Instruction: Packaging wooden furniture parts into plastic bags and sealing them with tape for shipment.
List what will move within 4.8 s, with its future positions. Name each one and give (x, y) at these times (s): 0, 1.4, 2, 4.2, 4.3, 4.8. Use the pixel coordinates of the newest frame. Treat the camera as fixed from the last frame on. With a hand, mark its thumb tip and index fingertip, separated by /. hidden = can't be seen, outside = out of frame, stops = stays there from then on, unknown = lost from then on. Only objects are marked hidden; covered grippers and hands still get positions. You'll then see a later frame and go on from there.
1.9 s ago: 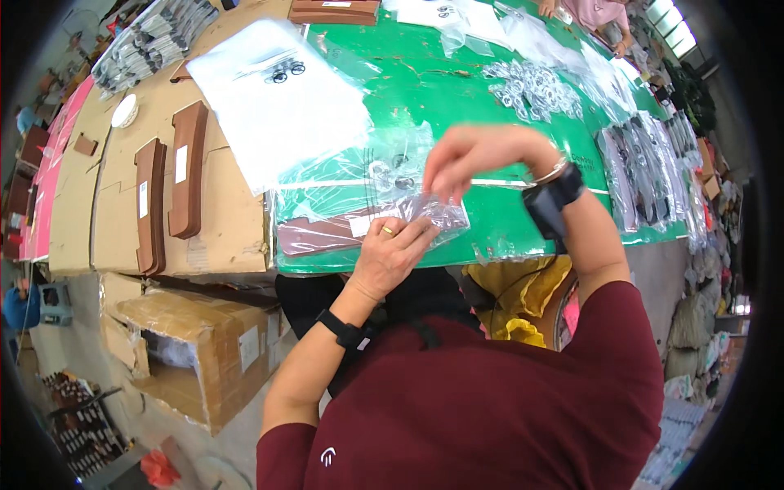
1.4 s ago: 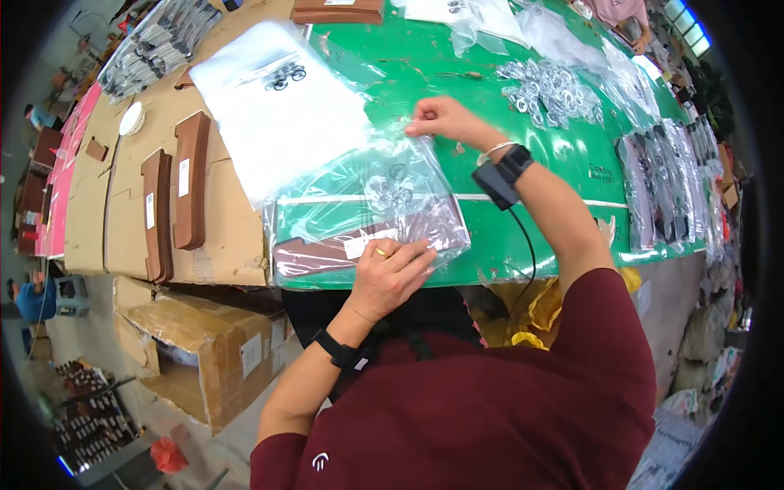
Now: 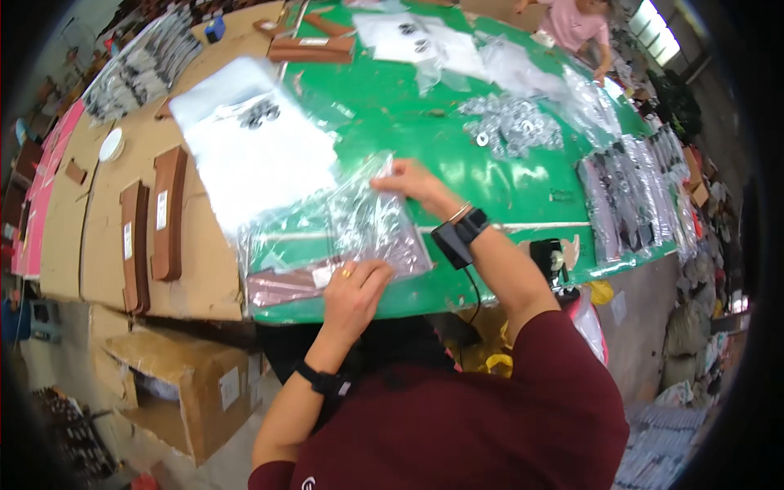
left hand: (383, 281)/(386, 275) (361, 267)/(363, 257) (375, 259)/(390, 238) (392, 245)/(394, 238) (391, 244)/(394, 238) (393, 272)/(404, 248)
right hand: (371, 184)/(386, 184) (409, 278)/(414, 261) (409, 275)/(413, 258) (414, 250)/(420, 236) (414, 254)/(421, 237) (414, 271)/(418, 244)

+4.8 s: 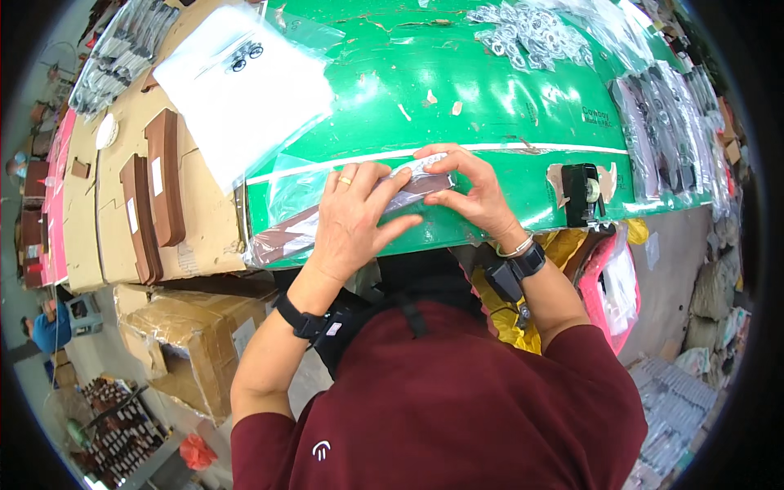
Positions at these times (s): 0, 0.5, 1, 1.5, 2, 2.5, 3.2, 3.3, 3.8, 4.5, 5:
brown wooden parts in clear plastic bag: (349, 211) (361, 204) (415, 201) (415, 202) (419, 216) (417, 228) (418, 214) (417, 211) (432, 195) (417, 152) (413, 147)
strip of clear tape: hidden hidden hidden (592, 234) (555, 228) (499, 196) hidden hidden hidden hidden hidden
left hand: (402, 203)/(411, 175) (405, 205)/(418, 172) (458, 205)/(475, 176) (456, 204)/(471, 174) (466, 213)/(486, 190) (472, 229)/(489, 220) (465, 221)/(488, 194) (465, 216)/(485, 187) (480, 211)/(519, 175) (372, 216)/(346, 134) (404, 129)/(390, 107)
right hand: (427, 201)/(429, 170) (574, 203)/(592, 196) (577, 196)/(592, 194) (587, 240)/(590, 234) (551, 233)/(550, 233) (502, 204)/(507, 198) (494, 209)/(512, 182) (491, 203)/(510, 177) (504, 213)/(522, 164) (487, 124)/(486, 108) (481, 113)/(478, 119)

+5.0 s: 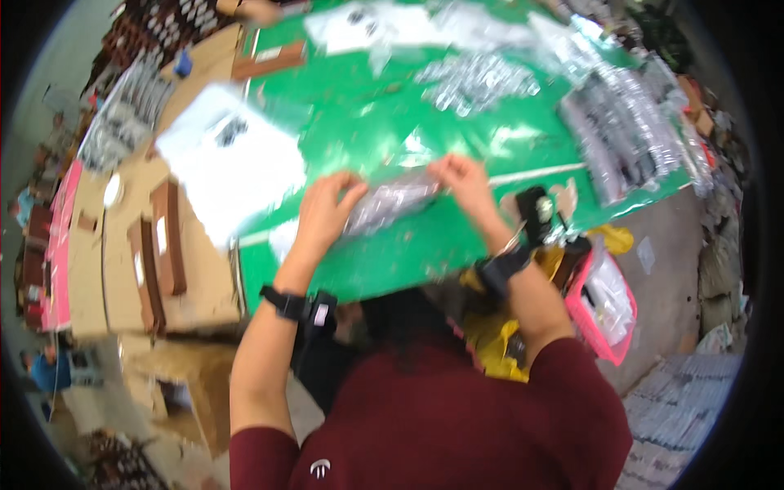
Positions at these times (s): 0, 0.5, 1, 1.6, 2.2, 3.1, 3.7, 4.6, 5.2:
brown wooden parts in clear plastic bag: (374, 208) (379, 216) (365, 222) (366, 229) (369, 231) (372, 227) (367, 228) (364, 248) (371, 244)
left hand: (363, 194)/(351, 177) (364, 181)/(365, 179) (393, 217)/(385, 186) (389, 215)/(386, 212) (352, 207)/(350, 192) (331, 221)/(324, 212) (334, 219)/(327, 207) (363, 261)/(347, 226) (355, 253)/(377, 236)
right hand: (428, 169)/(427, 175) (442, 185)/(446, 168) (443, 216)/(444, 195) (434, 219)/(440, 212) (429, 206)/(434, 211) (432, 189)/(435, 190) (374, 197)/(394, 198) (397, 229)/(407, 222) (394, 228)/(398, 206)

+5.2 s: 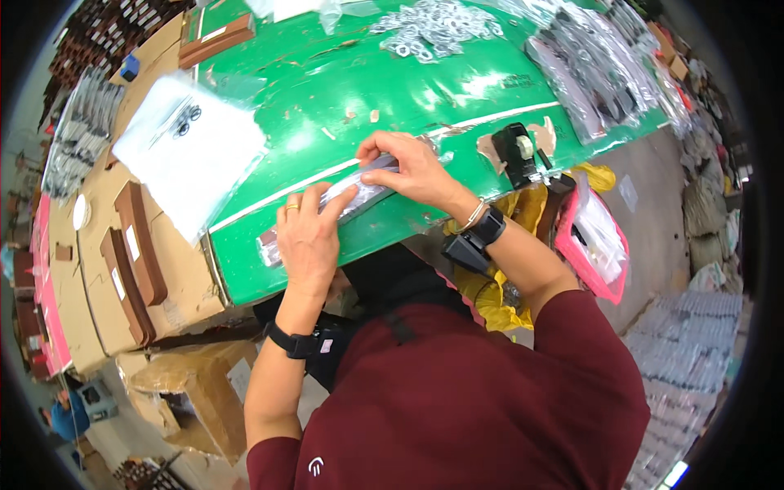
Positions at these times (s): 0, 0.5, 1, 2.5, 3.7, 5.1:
brown wooden parts in clear plastic bag: (347, 200) (359, 191) (358, 190) (366, 210) (349, 192) (333, 199)
strip of clear tape: hidden hidden (546, 172) (385, 188) hidden hidden
left hand: (330, 212)/(352, 190) (331, 213)/(353, 188) (329, 210)/(349, 185) (371, 230)/(382, 208) (353, 205)/(353, 163) (386, 183)/(377, 144)
right hand: (369, 179)/(371, 155) (519, 169)/(540, 155) (542, 178)/(549, 168) (388, 191)/(395, 191) (380, 211)/(373, 197) (515, 171)/(536, 157)

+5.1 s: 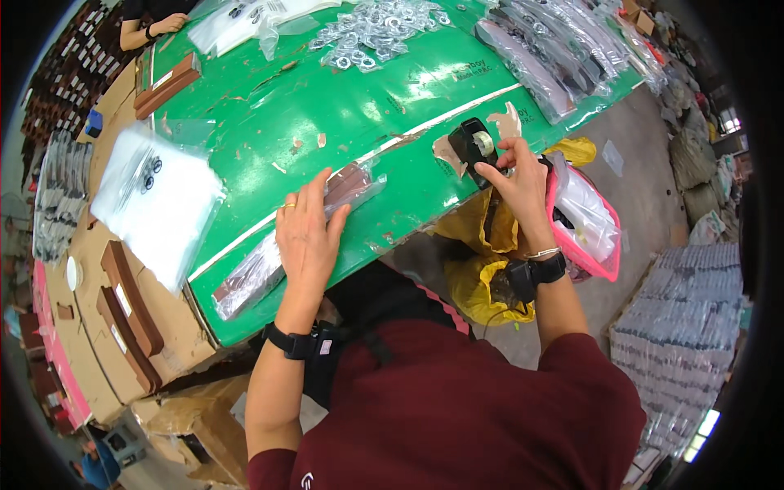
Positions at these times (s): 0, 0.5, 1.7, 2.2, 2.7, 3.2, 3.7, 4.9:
brown wooden parts in clear plastic bag: (294, 235) (292, 239) (305, 254) (302, 251) (304, 250) (293, 242) (283, 220) (487, 17)
strip of clear tape: hidden (516, 179) (373, 180) (367, 184) (369, 187) hidden hidden hidden
left hand: (344, 208)/(327, 171) (343, 208)/(325, 171) (355, 216)/(365, 179) (359, 219)/(341, 178) (359, 217)/(355, 183) (348, 203)/(338, 173) (320, 187)/(302, 167) (350, 248)/(313, 195)
right hand: (480, 168)/(501, 148) (517, 191)/(518, 183) (368, 188)/(377, 192) (371, 185)/(371, 188) (373, 189)/(376, 188) (363, 195)/(379, 177) (343, 189)/(343, 152) (509, 113)/(529, 59)

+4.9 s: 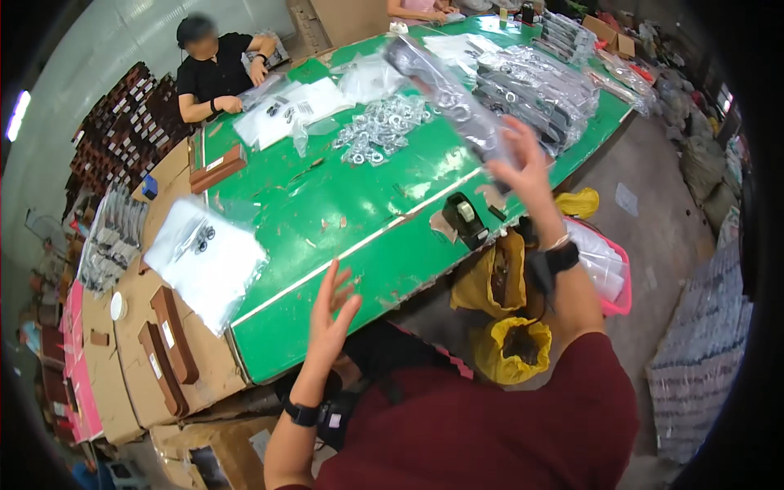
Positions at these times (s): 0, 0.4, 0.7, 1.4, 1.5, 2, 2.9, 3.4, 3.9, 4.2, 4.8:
brown wooden parts in clear plastic bag: (453, 104) (507, 122) (504, 135) stops
thin translucent plastic bag: hidden hidden hidden hidden hidden hidden (241, 453) (145, 449) (230, 365) (293, 321) (308, 307)
left hand: (361, 299)/(335, 259) (315, 354)/(302, 332) (307, 369)/(298, 352) (322, 408)/(312, 396) (310, 401)/(296, 388) (200, 461)/(204, 459) (255, 469)/(255, 460) (146, 454)/(138, 437) (197, 365)/(174, 336) (260, 335)/(229, 312) (336, 327)/(301, 295)
right hand: (480, 180)/(494, 130) (529, 159)/(534, 134) (434, 228)/(428, 218) (361, 282)/(352, 278) (360, 282)/(352, 278) (363, 277)/(356, 275) (276, 325)/(271, 327) (211, 416)/(161, 367) (245, 328)/(252, 337) (307, 267)/(313, 268) (312, 264)/(296, 251)

